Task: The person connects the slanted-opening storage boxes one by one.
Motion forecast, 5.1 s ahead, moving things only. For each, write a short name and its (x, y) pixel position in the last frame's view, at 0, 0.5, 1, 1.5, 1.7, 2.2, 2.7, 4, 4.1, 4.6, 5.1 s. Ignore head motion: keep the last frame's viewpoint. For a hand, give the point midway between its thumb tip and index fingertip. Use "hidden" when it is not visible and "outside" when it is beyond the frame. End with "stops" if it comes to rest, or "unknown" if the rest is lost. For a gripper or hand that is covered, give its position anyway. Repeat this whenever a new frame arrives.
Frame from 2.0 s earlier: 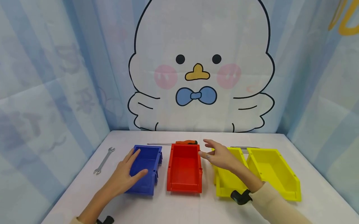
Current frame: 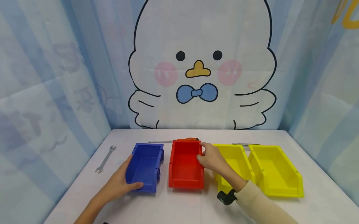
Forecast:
red storage box: (187, 164) (185, 160) (181, 156) (179, 156) stops
right hand: (199, 150) (198, 146) (195, 142) (193, 142) (193, 143) (193, 144) (192, 144) (167, 144) stops

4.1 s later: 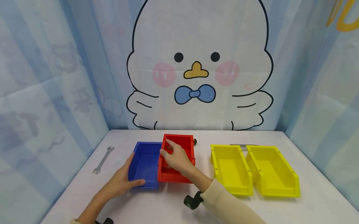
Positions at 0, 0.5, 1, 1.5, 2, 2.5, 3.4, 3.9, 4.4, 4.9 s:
red storage box: (177, 158) (176, 159) (177, 159) (177, 159) (177, 160) (177, 160) (177, 160) (177, 161) (177, 165) (177, 165)
right hand: (164, 145) (163, 146) (163, 145) (163, 145) (163, 146) (163, 147) (162, 147) (163, 147) (163, 152) (163, 152)

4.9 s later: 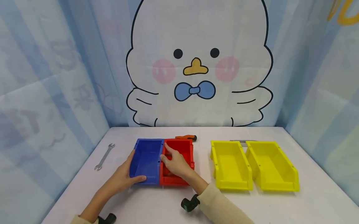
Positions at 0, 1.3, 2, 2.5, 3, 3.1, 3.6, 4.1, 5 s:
yellow storage box: (231, 165) (231, 165) (231, 165) (231, 165) (228, 162) (226, 161) (217, 155) (213, 152) (212, 153)
left hand: (142, 162) (159, 156) (166, 162) stops
right hand: (163, 149) (223, 138) (239, 149) (241, 151) (238, 147) (236, 147) (228, 140) (223, 138) (223, 138)

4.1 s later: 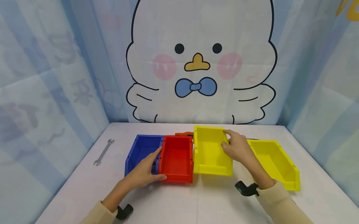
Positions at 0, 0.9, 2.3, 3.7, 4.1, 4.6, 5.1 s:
right hand: (224, 137) (223, 136) (222, 138) (195, 138) stops

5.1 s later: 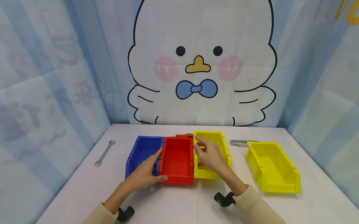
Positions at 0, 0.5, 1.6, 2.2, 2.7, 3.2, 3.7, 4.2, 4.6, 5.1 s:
right hand: (195, 140) (195, 141) (195, 144) (195, 145) (195, 145) (195, 145) stops

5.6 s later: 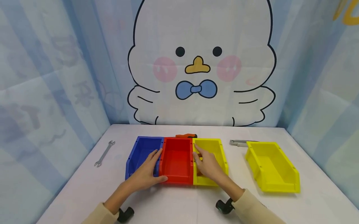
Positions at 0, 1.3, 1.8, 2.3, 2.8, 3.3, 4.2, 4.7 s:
yellow storage box: (273, 167) (273, 167) (273, 167) (273, 167) (272, 167) (263, 162) (250, 155) (248, 155)
left hand: (167, 162) (196, 166) (196, 166) unknown
right hand: (194, 149) (284, 148) (284, 155) (284, 160) (284, 161) (276, 155) (264, 149) (262, 149)

